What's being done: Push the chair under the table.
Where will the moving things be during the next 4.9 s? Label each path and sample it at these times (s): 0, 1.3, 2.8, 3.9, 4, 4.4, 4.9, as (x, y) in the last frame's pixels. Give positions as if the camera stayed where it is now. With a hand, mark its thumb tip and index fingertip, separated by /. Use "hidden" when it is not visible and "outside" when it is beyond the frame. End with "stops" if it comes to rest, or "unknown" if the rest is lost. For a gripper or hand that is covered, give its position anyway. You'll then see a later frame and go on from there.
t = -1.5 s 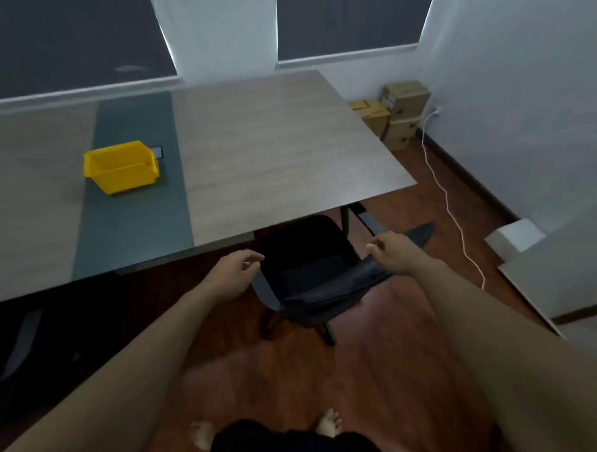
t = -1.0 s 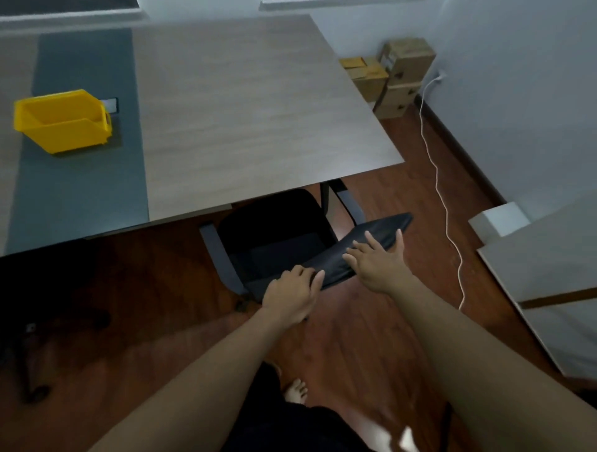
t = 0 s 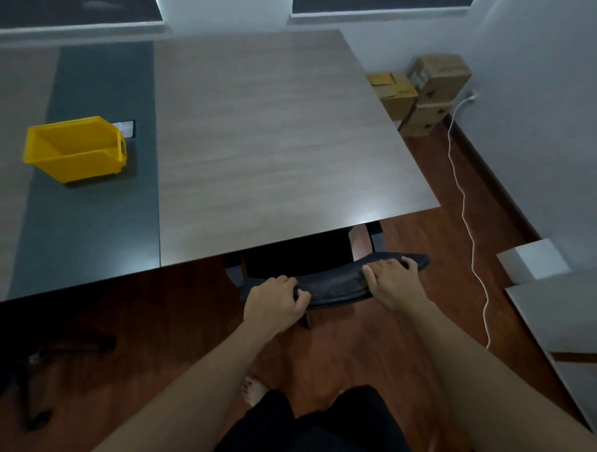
black mesh office chair: (322, 275) (336, 263) (306, 260) (194, 297) (194, 297) hidden hidden
left hand: (300, 289)/(292, 295) (289, 277)/(285, 279) (260, 262)/(250, 268) outside outside outside outside
right hand: (370, 266)/(369, 275) (355, 263)/(356, 263) (329, 249)/(333, 252) outside/(4, 375) outside outside outside

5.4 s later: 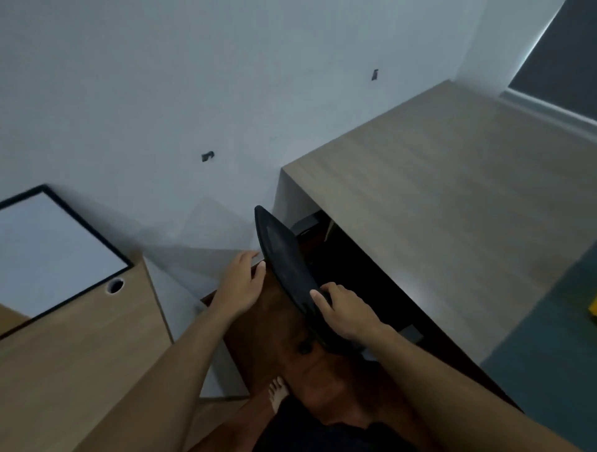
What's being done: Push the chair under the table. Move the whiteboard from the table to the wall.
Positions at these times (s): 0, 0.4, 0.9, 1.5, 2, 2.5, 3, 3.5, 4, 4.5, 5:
black mesh office chair: (303, 280) (311, 286) (318, 284) (322, 268) (333, 272) (343, 276) (348, 270) (366, 288) stops
large wooden table with grey-blue stripe: (476, 242) (476, 242) (476, 242) (476, 242) (476, 242) (476, 242) (476, 242) (476, 242) (476, 242) outside outside
left hand: (263, 261)/(257, 252) (290, 246)/(294, 243) (296, 240)/(289, 249) (304, 218)/(298, 227) (320, 216)/(311, 229) (330, 221)/(319, 232) (341, 220)/(331, 228) (420, 256)/(416, 256) (506, 347)/(496, 332) (575, 407)/(555, 362) (542, 404)/(553, 377)
right hand: (312, 291)/(323, 289) (301, 282)/(313, 295) (310, 269)/(318, 286) (324, 246)/(333, 265) (344, 249)/(354, 266) (358, 254)/(367, 269) (373, 248)/(384, 266) (450, 300)/(462, 313) outside outside outside

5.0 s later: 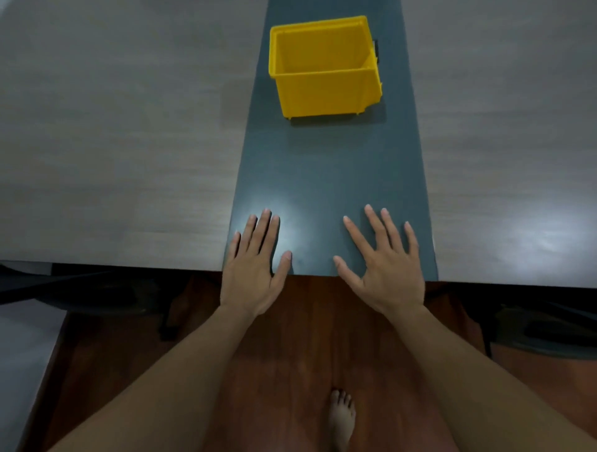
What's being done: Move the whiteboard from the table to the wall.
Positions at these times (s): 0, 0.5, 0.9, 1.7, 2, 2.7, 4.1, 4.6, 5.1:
large wooden table with grey-blue stripe: (331, 135) (324, 152) (324, 147) (329, 134) (330, 126) (329, 77) outside stops
left hand: (285, 252)/(273, 216) (273, 249)/(271, 215) (273, 243)/(271, 209) (276, 226)/(276, 191) (276, 222)/(276, 188) (280, 212)/(278, 176) outside unknown
right hand: (340, 258)/(353, 216) (346, 254)/(357, 216) (345, 246)/(354, 209) (346, 228)/(356, 192) (346, 225)/(357, 187) (343, 214)/(359, 173) outside/(41, 185) unknown

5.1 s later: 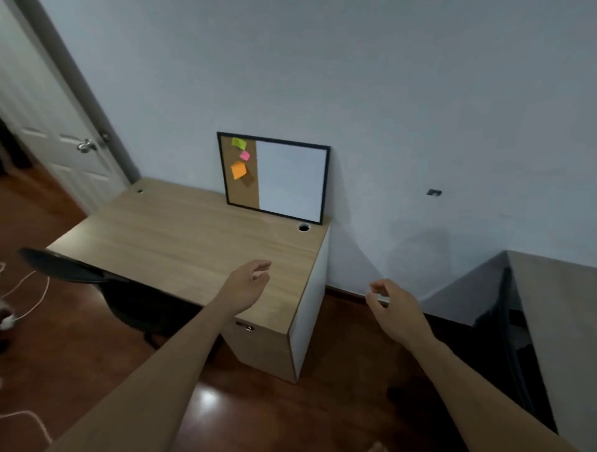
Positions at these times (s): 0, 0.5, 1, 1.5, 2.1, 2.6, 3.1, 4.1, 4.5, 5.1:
black-framed whiteboard with cork strip and sticky notes: (275, 179) (275, 179) (275, 179) (275, 179) (278, 179) (277, 183) (303, 194) (436, 204) (481, 218) (524, 232)
left hand: (267, 272)/(270, 264) (239, 226)/(240, 222) (221, 195)/(225, 191) (218, 159)/(222, 159) (229, 154)/(217, 157) (221, 164)/(225, 155) (241, 159)/(244, 158) (356, 158)/(356, 160) (400, 168)/(397, 170) (452, 184)/(450, 189)
right hand: (367, 292)/(371, 286) (335, 225)/(336, 225) (306, 193)/(311, 193) (312, 173)/(323, 173) (320, 172)/(325, 178) (323, 175)/(327, 179) (359, 201)/(363, 202) (565, 230)/(559, 230) outside outside

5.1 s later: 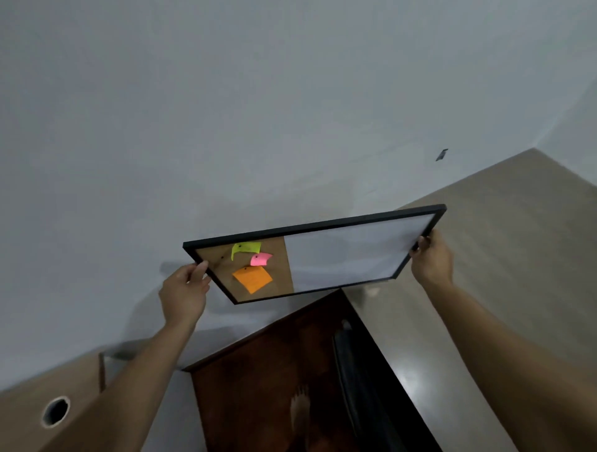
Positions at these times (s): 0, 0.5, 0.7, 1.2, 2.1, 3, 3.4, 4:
black-framed whiteboard with cork strip and sticky notes: (317, 258) (306, 225) (302, 218) (310, 214) (355, 187) (384, 173) (382, 175) (387, 182)
left hand: (205, 264)/(208, 268) (213, 252)/(217, 255) (210, 242)/(219, 247) (222, 238)/(230, 245) (289, 247)/(288, 233) (320, 243)/(316, 222) (324, 239)/(315, 226) (364, 269)/(372, 263)
right hand: (421, 246)/(419, 242) (392, 196)/(391, 198) (379, 186)/(381, 188) (338, 200)/(357, 202) (379, 179)/(380, 188) (391, 171)/(389, 179) (387, 177)/(387, 187) (448, 245)/(437, 257)

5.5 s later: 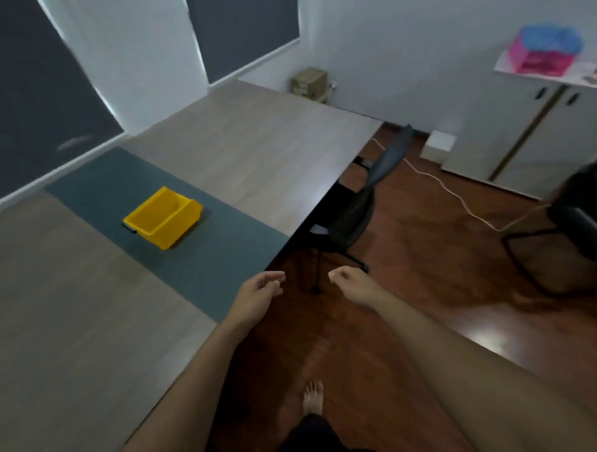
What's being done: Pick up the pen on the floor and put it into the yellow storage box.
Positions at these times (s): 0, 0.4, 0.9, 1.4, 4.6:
left hand: (276, 282)/(287, 276) (368, 251)/(378, 252) (489, 281)/(497, 288) outside unknown
right hand: (329, 273)/(328, 275) (416, 279)/(413, 283) (533, 348)/(524, 352) outside outside

